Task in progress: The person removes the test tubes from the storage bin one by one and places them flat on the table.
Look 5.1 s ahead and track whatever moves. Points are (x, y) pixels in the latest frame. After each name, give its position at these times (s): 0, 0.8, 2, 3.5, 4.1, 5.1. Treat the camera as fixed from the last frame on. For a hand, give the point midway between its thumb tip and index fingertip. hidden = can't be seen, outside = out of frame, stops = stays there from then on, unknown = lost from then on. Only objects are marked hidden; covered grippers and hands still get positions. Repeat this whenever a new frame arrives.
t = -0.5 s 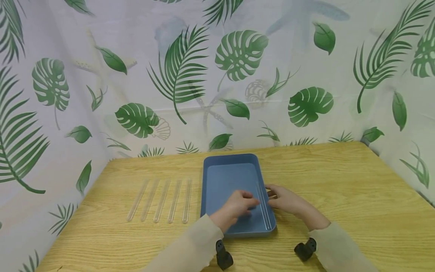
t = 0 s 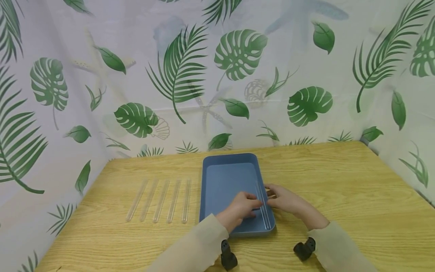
clear glass test tube: (262, 205) (264, 205) (249, 191) (215, 189) (171, 188) (122, 196)
left hand: (263, 194) (266, 197) (255, 185) (223, 182) (183, 179) (137, 192)

